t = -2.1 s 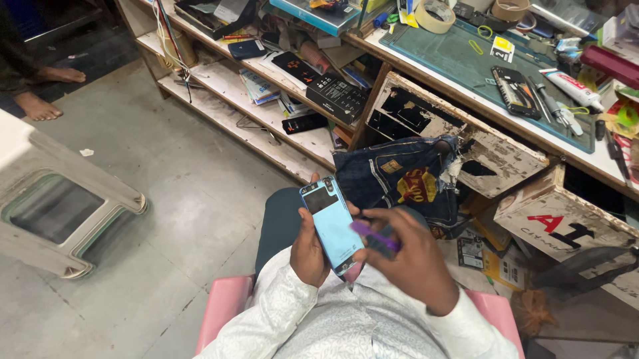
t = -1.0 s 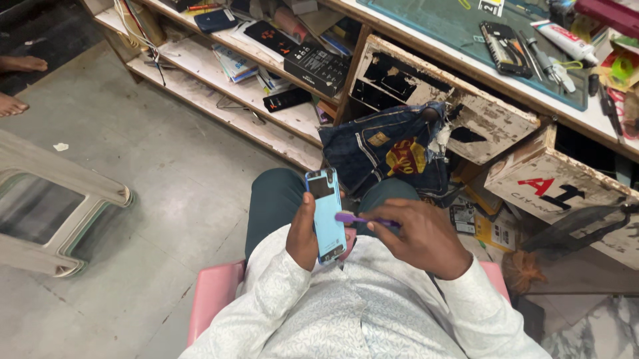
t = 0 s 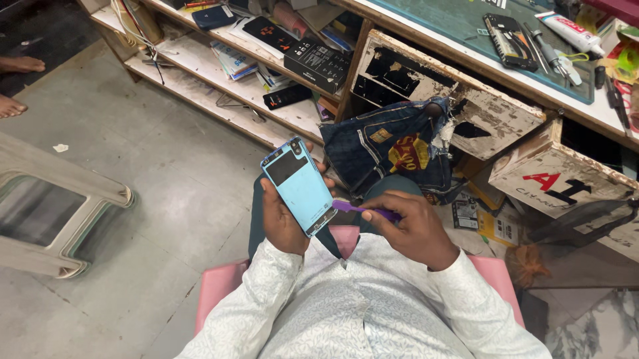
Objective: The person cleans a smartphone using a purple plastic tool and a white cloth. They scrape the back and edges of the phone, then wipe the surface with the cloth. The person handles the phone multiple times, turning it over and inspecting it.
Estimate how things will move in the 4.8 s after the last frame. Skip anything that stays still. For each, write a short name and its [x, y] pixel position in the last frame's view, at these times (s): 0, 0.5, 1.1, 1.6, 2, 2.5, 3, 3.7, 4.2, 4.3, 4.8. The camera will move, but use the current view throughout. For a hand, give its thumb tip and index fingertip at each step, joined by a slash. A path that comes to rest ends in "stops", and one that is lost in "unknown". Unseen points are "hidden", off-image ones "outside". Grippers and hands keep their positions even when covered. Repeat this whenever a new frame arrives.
blue phone back cover: [300, 187] [294, 183] [297, 187] [296, 189] [302, 192] [324, 218] [344, 243] [337, 237] stops
purple toothbrush: [371, 211] [356, 219] [349, 233] [358, 225] [346, 243] [363, 226] [360, 225] [359, 220] [362, 216] [385, 190] [383, 198]
left hand: [258, 179]/[305, 151] [250, 187]/[296, 148] [251, 186]/[298, 149] [252, 185]/[298, 151] [255, 183]/[305, 150] [302, 182]/[335, 162] [333, 198]/[376, 218] [324, 196]/[364, 190] [320, 196]/[359, 188] [319, 194]/[363, 199] [325, 196]/[353, 180]
right hand: [364, 215]/[364, 207] [351, 224]/[349, 218] [351, 229]/[351, 225] [352, 228]/[351, 224] [347, 241]/[346, 240] [370, 231]/[369, 221] [371, 224]/[362, 218] [373, 225]/[369, 216] [373, 217]/[376, 209] [388, 199]/[391, 192] [386, 200]/[387, 194]

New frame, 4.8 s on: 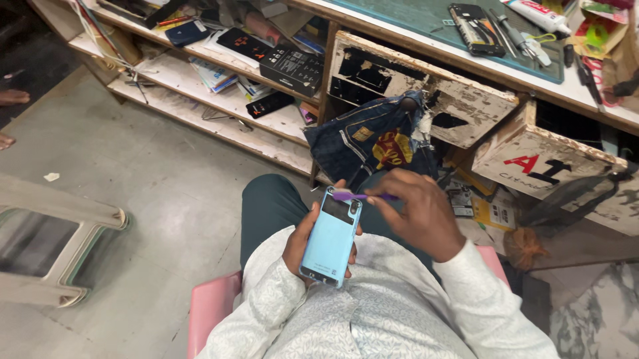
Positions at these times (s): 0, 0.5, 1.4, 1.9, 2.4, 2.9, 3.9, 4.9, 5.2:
blue phone back cover: [330, 237] [333, 235] [327, 235] [324, 233] [321, 229] [317, 233] [336, 226] [341, 223] [321, 229]
purple toothbrush: [368, 197] [364, 199] [374, 203] [393, 199] [384, 189] [376, 203] [394, 197] [384, 202] [373, 183]
left hand: [312, 200]/[340, 182] [311, 201]/[335, 181] [309, 200]/[342, 201] [299, 201]/[336, 197] [294, 199]/[347, 216] [291, 203]/[345, 218] [346, 218]/[326, 178] [357, 237]/[328, 175] [310, 207]/[336, 182]
right hand: [371, 199]/[372, 193] [365, 202]/[366, 196] [373, 205]/[378, 202] [392, 201]/[396, 198] [381, 194]/[382, 186] [377, 210]/[382, 207] [360, 203]/[358, 209] [352, 219]/[353, 209] [374, 191]/[367, 181]

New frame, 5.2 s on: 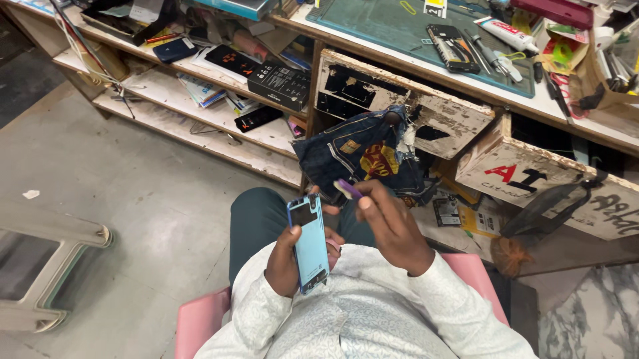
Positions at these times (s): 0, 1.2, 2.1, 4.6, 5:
blue phone back cover: [309, 243] [313, 250] [327, 209] [298, 178] [303, 189]
purple toothbrush: [357, 196] [364, 217] hidden [505, 66] [505, 66]
white cloth: hidden hidden hidden outside [331, 162]
left hand: [296, 222]/[322, 196] [282, 218]/[335, 223] [305, 175]/[336, 163] [306, 164]/[312, 149] [307, 180]/[315, 165]
right hand: [359, 204]/[351, 195] [360, 219]/[360, 215] [499, 33]/[507, 19] outside [342, 151]/[341, 106]

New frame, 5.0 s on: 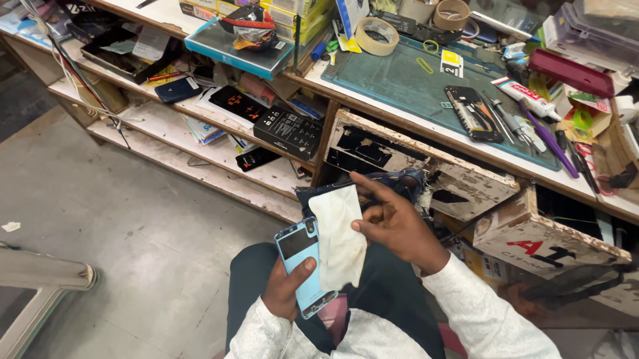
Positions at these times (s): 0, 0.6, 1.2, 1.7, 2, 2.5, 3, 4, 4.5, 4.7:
blue phone back cover: [307, 267] [313, 280] [305, 267] [297, 266] [304, 267] [313, 271] [312, 273] [331, 286] stops
white cloth: [339, 237] [347, 275] [339, 252] [341, 253] [365, 257] [351, 261] [347, 268] [363, 256] [359, 258] [357, 257]
left hand: [313, 262]/[321, 234] [320, 279]/[323, 252] [319, 257]/[316, 238] [312, 253]/[309, 234] [313, 256]/[318, 236] [329, 266]/[328, 242] [325, 265]/[330, 243] [322, 260]/[338, 248] [332, 263]/[338, 245] [324, 259]/[334, 242]
right hand: [353, 227]/[353, 173] [353, 251]/[344, 241] [356, 249]/[356, 232] [357, 258]/[358, 251] [359, 248]/[357, 243] [348, 252]/[344, 247] [349, 256]/[349, 254] [346, 254]/[349, 247] [345, 256]/[349, 248] [346, 256]/[343, 245]

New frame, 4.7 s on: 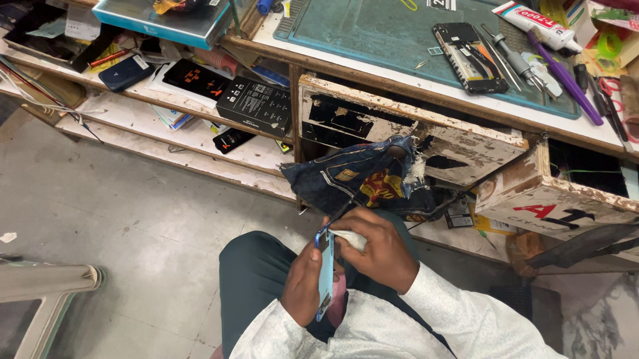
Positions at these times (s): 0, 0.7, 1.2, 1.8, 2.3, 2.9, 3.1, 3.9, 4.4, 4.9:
blue phone back cover: [326, 273] [328, 259] [324, 262] [325, 263] [331, 263] stops
white cloth: [350, 238] [360, 256] [353, 245] [357, 241] [374, 263] [376, 264] [368, 242] [361, 242] [364, 239] [366, 237]
left hand: [313, 247]/[326, 221] [326, 254]/[331, 229] [323, 253]/[329, 231] [343, 273]/[326, 230] [355, 287]/[330, 237] [353, 289]/[332, 238] [352, 283]/[330, 235] [344, 266]/[332, 235] [354, 275]/[331, 235] [353, 274]/[328, 234]
right hand: [338, 240]/[334, 227] [341, 231]/[340, 230] [340, 236]/[346, 232] [344, 234]/[348, 229] [352, 233]/[346, 232] [353, 236]/[344, 234] [354, 233]/[356, 227] [347, 242]/[350, 226] [343, 248]/[352, 227] [347, 240]/[348, 225]

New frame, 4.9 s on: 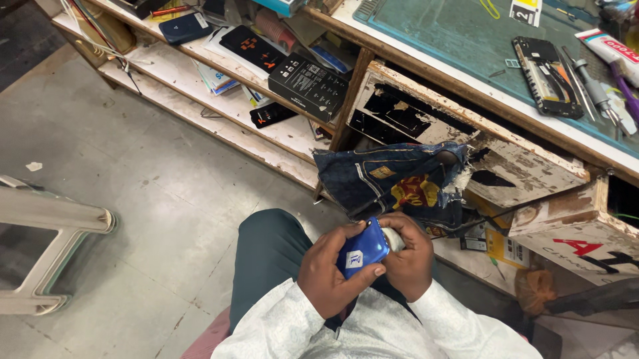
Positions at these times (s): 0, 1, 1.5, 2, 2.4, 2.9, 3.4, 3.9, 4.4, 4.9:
blue phone back cover: [358, 253] [348, 245] [338, 243] [333, 242] [334, 245] [336, 247] [340, 245] [337, 245] [339, 249] [343, 245]
white cloth: [393, 239] [409, 258] [406, 247] [406, 241] [392, 244] [387, 238] [400, 249] [393, 239] [393, 237] [399, 247]
left hand: [382, 271]/[360, 227] [361, 278]/[374, 238] [359, 272]/[368, 230] [357, 268]/[358, 222] [356, 268]/[360, 226] [357, 272]/[363, 231] [361, 271]/[364, 226] [360, 270]/[363, 225] [363, 275]/[365, 230] [368, 271]/[366, 228]
right hand: [373, 238]/[378, 223] [389, 236]/[377, 242] [385, 229]/[383, 238] [392, 220]/[389, 223] [369, 237]/[364, 230] [368, 237]/[364, 238] [382, 227]/[371, 231] [374, 233]/[367, 232] [377, 235]/[373, 234] [384, 222]/[372, 226]

